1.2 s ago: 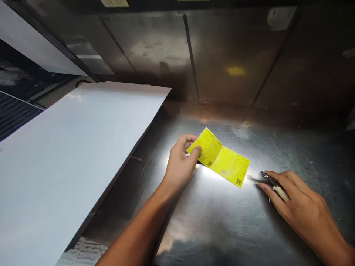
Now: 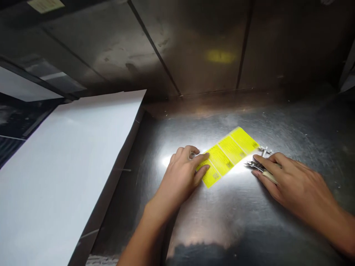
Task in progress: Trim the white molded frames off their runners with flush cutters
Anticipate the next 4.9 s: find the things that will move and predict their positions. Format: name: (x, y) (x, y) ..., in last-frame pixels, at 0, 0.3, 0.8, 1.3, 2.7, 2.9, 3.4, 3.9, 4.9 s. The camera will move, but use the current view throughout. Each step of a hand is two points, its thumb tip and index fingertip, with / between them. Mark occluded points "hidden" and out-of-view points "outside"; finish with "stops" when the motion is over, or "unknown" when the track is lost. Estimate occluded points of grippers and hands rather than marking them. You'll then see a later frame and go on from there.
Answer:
yellow label strip: (226, 156) (218, 153) (213, 154) (213, 155) (209, 152) (209, 152) (209, 152) (210, 152) (208, 149)
small white runner scrap: (265, 151) (265, 151) (265, 151) (251, 158) (246, 162) stops
left hand: (204, 165)/(206, 156) (211, 171)/(208, 157) (215, 173)/(208, 145) (216, 174)/(208, 144) (202, 185)/(199, 149) (202, 184)/(200, 150) (203, 185)/(199, 150) (205, 188)/(199, 149) (197, 170)/(197, 148)
right hand: (259, 171)/(257, 158) (260, 170)/(257, 157) (260, 172)/(258, 157) (270, 171)/(262, 159) (268, 173)/(258, 165) (267, 174)/(259, 165) stops

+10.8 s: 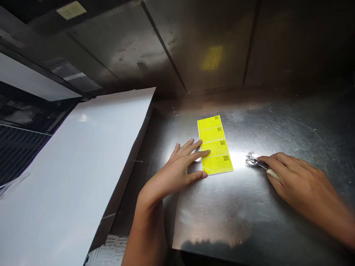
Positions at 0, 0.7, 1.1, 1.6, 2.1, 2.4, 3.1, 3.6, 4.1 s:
yellow label strip: (214, 144) (214, 145) (214, 144) (214, 145) (214, 145) (214, 145) (212, 141) (208, 139) (202, 142)
right hand: (270, 169)/(261, 161) (278, 169)/(268, 163) (274, 170)/(265, 164) (274, 170)/(263, 161) (278, 170)/(264, 160) (279, 171)/(264, 161) (277, 171)/(263, 161) (277, 172)/(263, 162) (276, 173)/(263, 164)

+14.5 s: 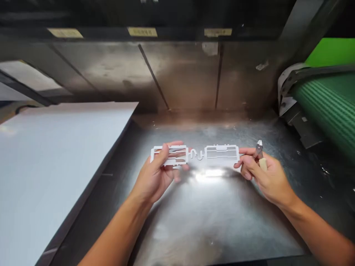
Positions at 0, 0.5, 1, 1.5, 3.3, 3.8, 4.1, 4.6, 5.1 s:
flush cutters with cream handles: (261, 156) (263, 155) (254, 154) (257, 156) hidden hidden hidden (257, 151) (268, 155)
white molded frames on runner: (196, 155) (199, 158) (201, 159) (199, 156) (212, 155) (208, 156) (210, 156) (206, 157) (208, 160)
left hand: (175, 143)/(182, 144) (178, 147)/(183, 148) (178, 153)/(186, 151) (155, 141)/(180, 146) (168, 144)/(189, 150) (164, 140)/(186, 151) (166, 140)/(189, 153) (159, 138)/(186, 150) (186, 147)/(188, 159)
right hand: (243, 154)/(237, 152) (245, 160)/(243, 159) (241, 156)/(236, 154) (240, 161)/(238, 155) unknown

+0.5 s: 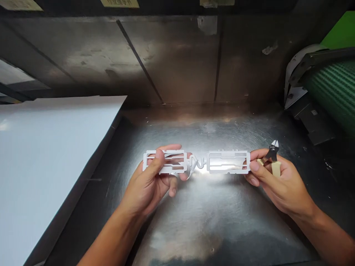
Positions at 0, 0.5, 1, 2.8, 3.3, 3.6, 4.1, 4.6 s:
flush cutters with cream handles: (272, 157) (262, 156) (264, 158) hidden hidden hidden (264, 153) (281, 161)
white molded frames on runner: (197, 162) (200, 161) (197, 158) (212, 156) (207, 159) (209, 159) (205, 160) (208, 163)
left hand: (170, 152)/(179, 149) (174, 154)/(182, 152) (147, 141)/(176, 147) (161, 144)/(186, 151) (156, 140)/(182, 153) (158, 141)/(186, 156) (147, 140)/(181, 153) (182, 148)/(185, 160)
right hand: (251, 163)/(247, 161) (247, 159)/(240, 156) (244, 164)/(242, 155) unknown

